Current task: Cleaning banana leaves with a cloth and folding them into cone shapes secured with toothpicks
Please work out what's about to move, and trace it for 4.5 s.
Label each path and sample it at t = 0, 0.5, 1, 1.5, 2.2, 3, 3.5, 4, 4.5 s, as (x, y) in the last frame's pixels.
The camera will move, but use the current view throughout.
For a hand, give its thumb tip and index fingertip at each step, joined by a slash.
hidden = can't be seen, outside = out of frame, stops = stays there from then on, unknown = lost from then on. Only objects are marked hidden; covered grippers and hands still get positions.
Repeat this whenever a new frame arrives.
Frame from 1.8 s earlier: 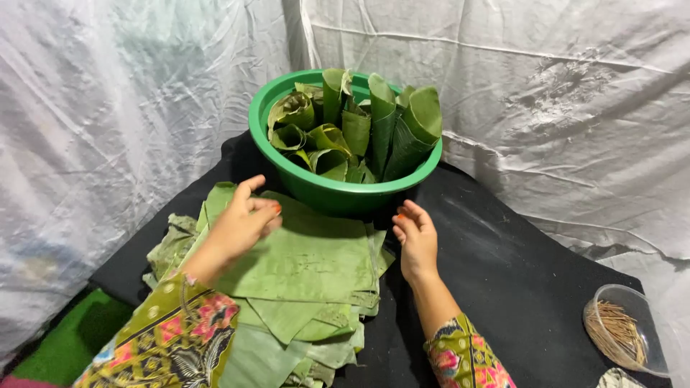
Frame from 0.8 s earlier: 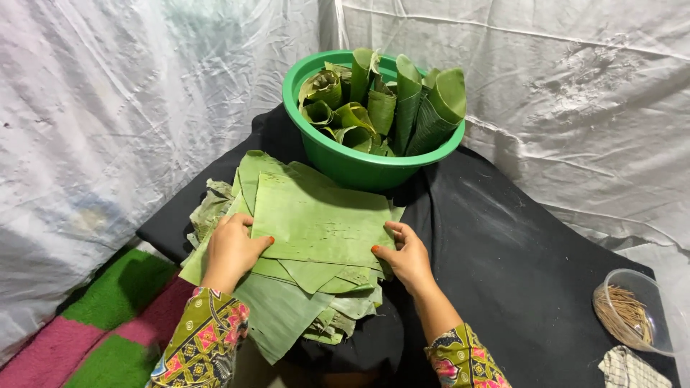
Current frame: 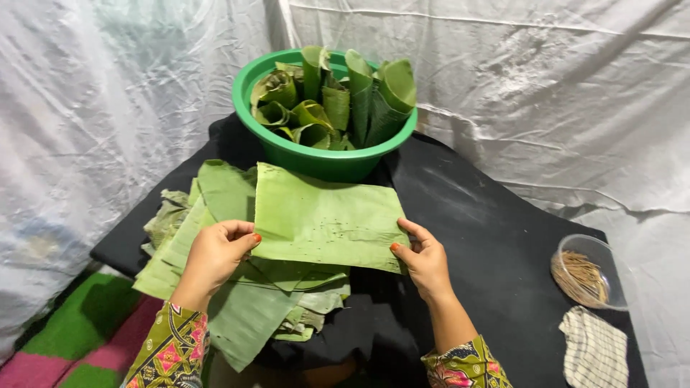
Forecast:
rectangular banana leaf piece: (329, 220) (412, 239) (486, 267) (482, 281) (486, 278) (479, 277) stops
white checkered cloth: (595, 349) (595, 349) (595, 349) (595, 349) (653, 361) (623, 357) (552, 294) (500, 277) (539, 285)
left hand: (256, 241)/(257, 233) (334, 252)/(334, 244) (404, 269)/(406, 266) (410, 281)/(411, 279) (416, 282)/(419, 254) (423, 290)/(422, 258) (419, 291)/(422, 259) (419, 290)/(418, 256) (420, 290)/(416, 254)
right hand: (390, 247)/(401, 218) (470, 278)/(488, 250) (541, 313)/(565, 288) (537, 323)/(549, 300) (581, 334)/(585, 317) (601, 352)/(605, 347) (533, 295)/(530, 293) (459, 282)/(465, 259) (501, 285)/(513, 264)

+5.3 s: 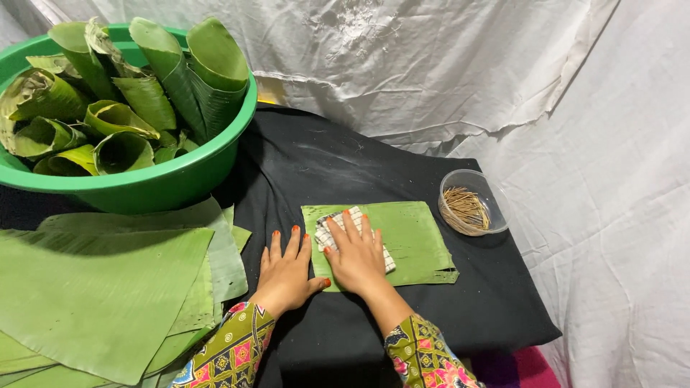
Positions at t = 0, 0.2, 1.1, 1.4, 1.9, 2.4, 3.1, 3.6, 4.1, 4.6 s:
white checkered cloth: (353, 240) (357, 240) (401, 234) (364, 236) (384, 234) (417, 238) (366, 242) (417, 242) (374, 242) (363, 242)
right hand: (329, 247)/(331, 221) (333, 248)/(333, 221) (375, 231)/(387, 208) (333, 240)/(346, 213) (361, 236)/(367, 210) (395, 232)/(407, 210) (345, 252)/(345, 224) (396, 242)/(402, 216) (349, 243)/(357, 218) (341, 247)/(343, 222)

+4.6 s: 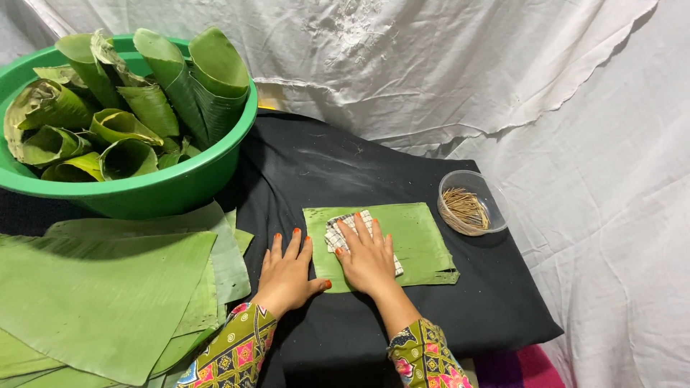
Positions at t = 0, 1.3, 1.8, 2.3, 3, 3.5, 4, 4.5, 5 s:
white checkered cloth: (362, 244) (353, 241) (409, 234) (378, 233) (358, 235) (411, 237) (351, 246) (396, 246) (405, 247)
right hand: (341, 249)/(342, 224) (331, 249)/(331, 223) (388, 232)/(395, 209) (355, 233)/(362, 210) (337, 246)/(337, 219) (389, 235)/(397, 211) (327, 259)/(328, 230) (374, 253)/(376, 226) (382, 246)/(390, 220)

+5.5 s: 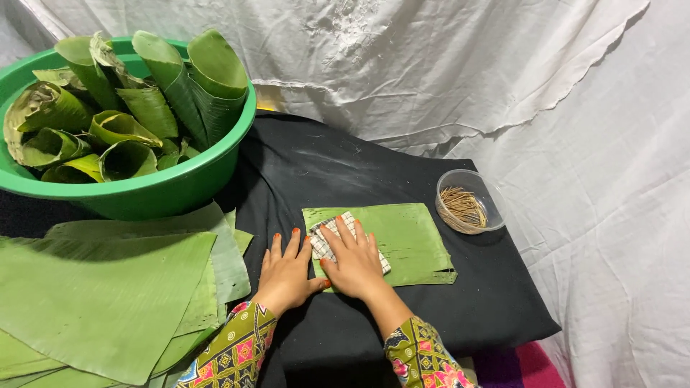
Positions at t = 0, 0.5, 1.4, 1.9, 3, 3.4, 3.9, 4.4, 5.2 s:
white checkered cloth: (348, 245) (403, 238) (360, 244) (401, 242) (380, 252) (380, 252) (386, 247) (392, 245) (344, 237)
left hand: (324, 281)/(305, 243) (327, 282)/(305, 241) (326, 282)/(305, 241) (326, 282)/(305, 241) (324, 285)/(305, 243) (336, 285)/(317, 239) (419, 256)/(396, 228) (426, 254)/(413, 229) (377, 244)/(361, 221)
right hand: (324, 261)/(325, 230) (383, 240)/(386, 214) (337, 260)/(339, 230) (378, 254)/(379, 224) (430, 261)/(428, 242) (434, 262)/(432, 242) (443, 261)/(432, 240) stops

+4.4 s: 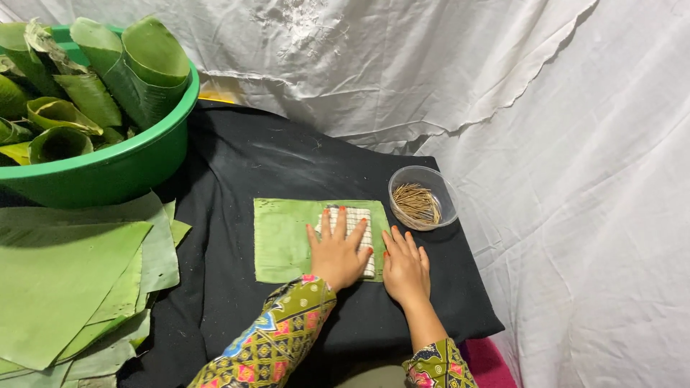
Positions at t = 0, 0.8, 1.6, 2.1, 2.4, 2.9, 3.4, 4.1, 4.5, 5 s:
white checkered cloth: (346, 240) (298, 232) (349, 242) (300, 239) (289, 237) (344, 249) (326, 248) (313, 241) (354, 246) (315, 237)
left hand: (369, 248)/(361, 224) (322, 238)/(310, 215) (372, 254)/(365, 228) (323, 248)/(313, 223) (315, 243)/(301, 220) (371, 261)/(359, 233) (353, 262)/(342, 232) (340, 251)/(326, 224) (381, 258)/(371, 229) (341, 247)/(329, 221)

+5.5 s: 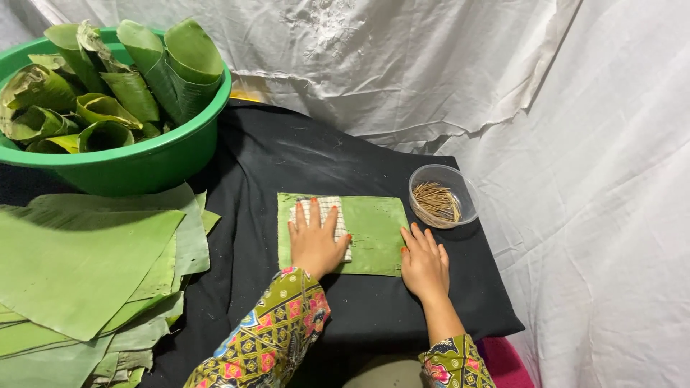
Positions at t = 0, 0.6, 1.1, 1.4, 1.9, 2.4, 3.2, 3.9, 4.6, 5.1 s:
white checkered cloth: (320, 228) (367, 239) (317, 229) (315, 227) (369, 232) (335, 223) (236, 205) (227, 219) stops
left hand: (348, 234)/(334, 210) (393, 249)/(384, 221) (343, 236)/(330, 212) (340, 233)/(327, 209) (392, 238)/(391, 214) (353, 227)/(358, 214) (250, 214)/(258, 195) (280, 243)/(280, 226) (286, 277)/(292, 249) (290, 270)/(293, 239)

